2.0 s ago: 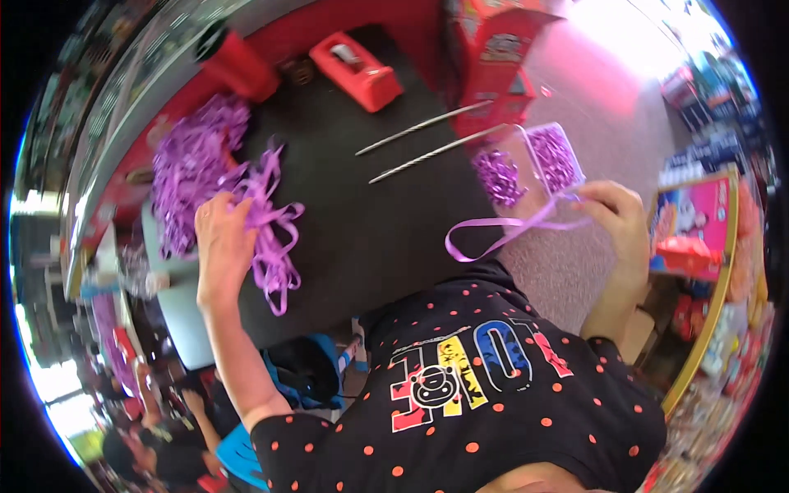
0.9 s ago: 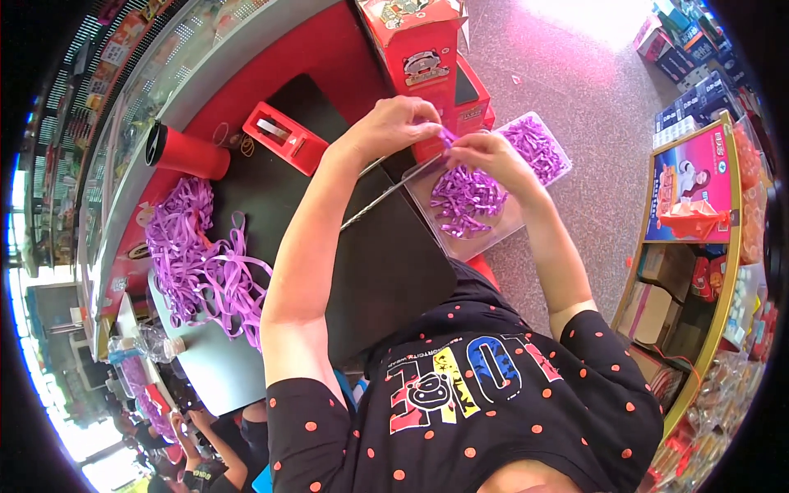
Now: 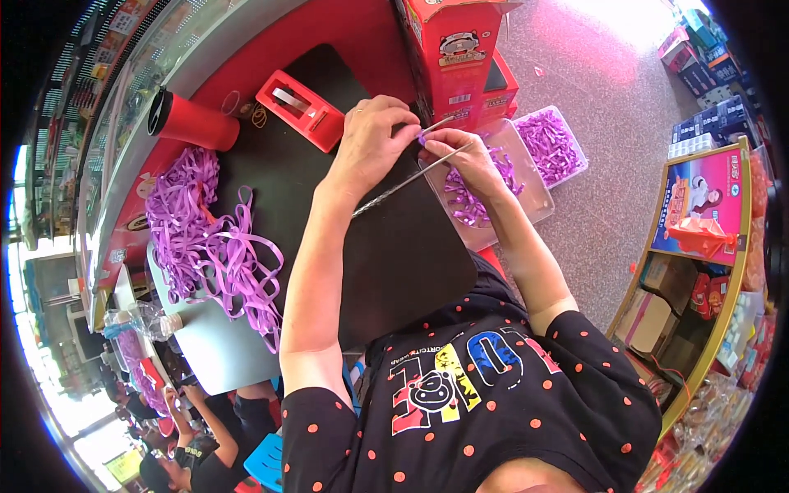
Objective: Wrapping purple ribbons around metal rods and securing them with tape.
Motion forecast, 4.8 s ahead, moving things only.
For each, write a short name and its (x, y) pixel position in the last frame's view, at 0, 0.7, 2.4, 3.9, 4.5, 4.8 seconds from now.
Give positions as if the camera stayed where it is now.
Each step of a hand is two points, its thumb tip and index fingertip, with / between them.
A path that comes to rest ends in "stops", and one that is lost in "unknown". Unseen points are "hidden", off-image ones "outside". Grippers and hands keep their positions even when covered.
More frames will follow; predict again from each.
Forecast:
purple ribbon loop: (423, 138) (424, 140) (432, 163) (465, 215) (494, 220) (457, 131)
right hand: (429, 143)/(423, 141) (426, 143)/(419, 130) (443, 186)/(442, 188) (506, 309)/(506, 300) (594, 322)/(589, 289) (556, 108)/(490, 35)

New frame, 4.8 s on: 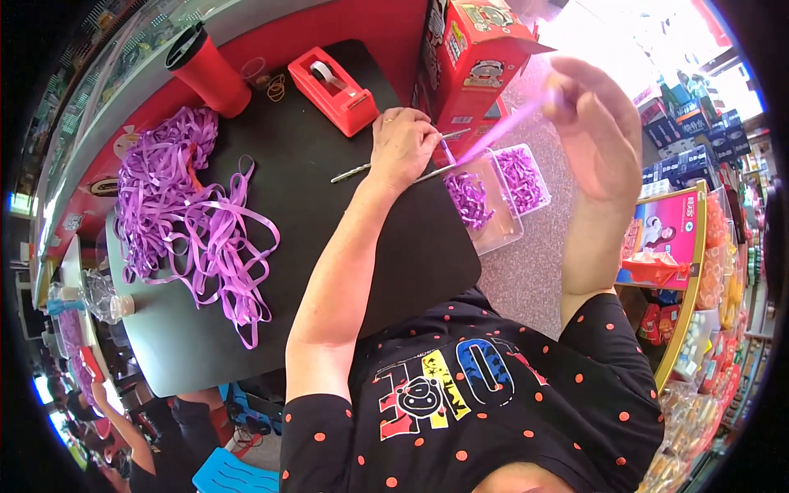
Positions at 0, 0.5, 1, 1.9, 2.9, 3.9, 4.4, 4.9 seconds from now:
purple ribbon loop: (491, 136) (482, 224) (487, 221) (435, 114) (450, 164) (452, 139) (446, 147) (448, 153)
left hand: (437, 136)/(434, 136) (436, 134)/(433, 134) (436, 134)/(431, 133) (437, 139)/(433, 137) (434, 150)/(435, 139) (432, 148)/(434, 137) (432, 145)/(420, 116) (428, 134)/(424, 115)
right hand: (610, 118)/(563, 67) (527, 318)/(524, 290) (536, 315)/(541, 292) (418, 24)/(407, 21) (474, 214)/(466, 202) (504, 85)/(475, 59) (449, 97)/(432, 85) (477, 178)/(466, 165)

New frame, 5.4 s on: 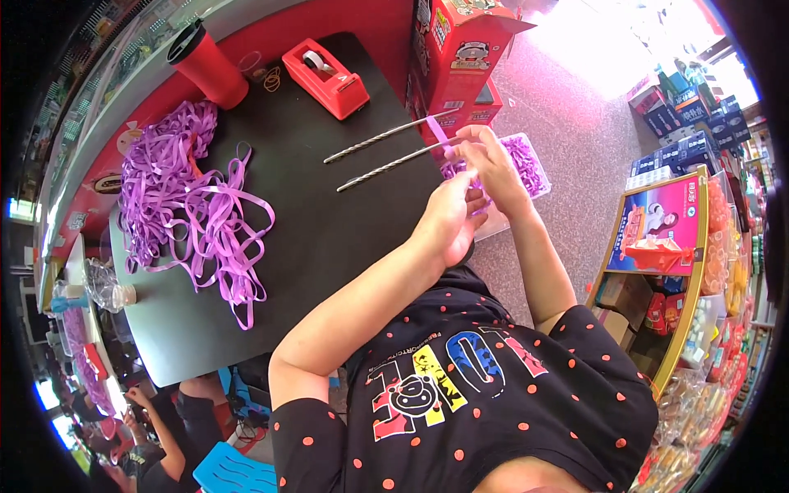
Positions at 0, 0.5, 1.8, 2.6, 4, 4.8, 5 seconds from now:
small piece of clear tape: hidden hidden (349, 68) (364, 82) (490, 157) (438, 129) (436, 133)
left hand: (471, 169)/(483, 174) (433, 138)/(472, 135) unknown
right hand: (464, 145)/(461, 136) (474, 137)/(466, 133) (352, 62)/(361, 67) (370, 86)/(376, 90) (500, 161)/(489, 157) (439, 127)/(447, 131) (437, 127)/(446, 129)

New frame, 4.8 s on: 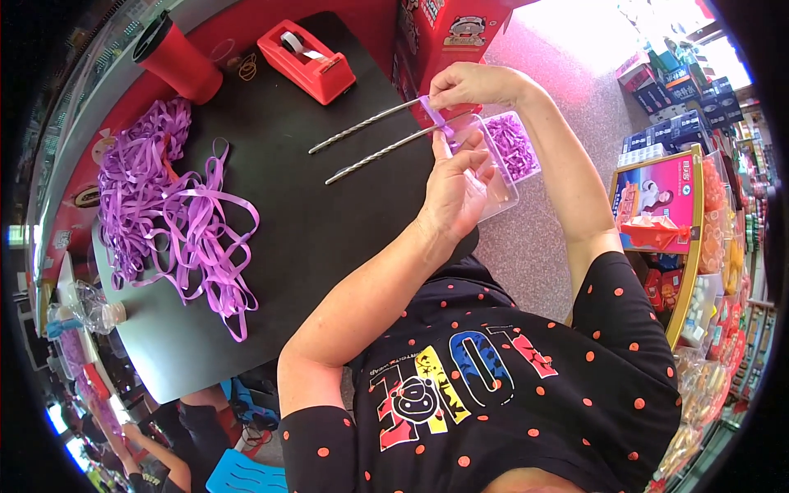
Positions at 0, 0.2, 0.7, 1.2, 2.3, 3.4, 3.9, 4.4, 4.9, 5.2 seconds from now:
right hand: (433, 108)/(440, 112) (430, 108)/(439, 109) (433, 112)/(448, 106) (436, 117)/(421, 116) (432, 120)/(412, 122) (432, 122)/(405, 122) (437, 114)/(423, 120) (443, 106)/(436, 114) (454, 112)/(437, 116) (456, 98)/(440, 108)

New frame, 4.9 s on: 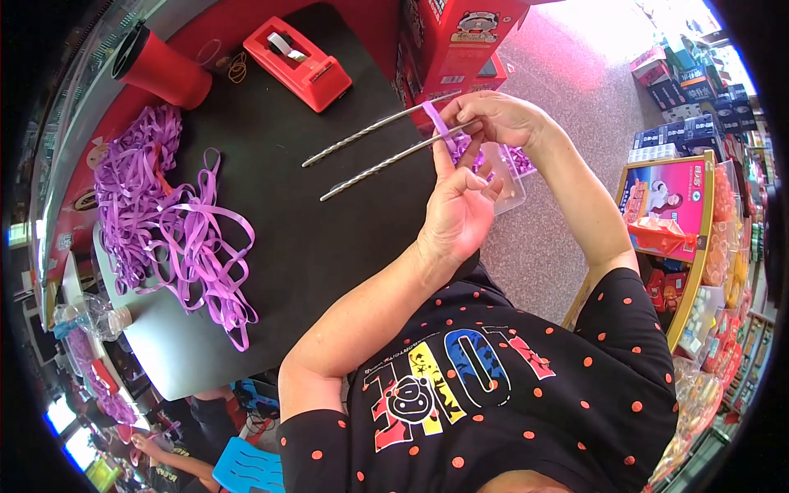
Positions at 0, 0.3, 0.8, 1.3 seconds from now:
right hand: (461, 117)/(441, 120) (463, 102)/(445, 111) (429, 126)/(423, 131) (437, 130)/(431, 139)

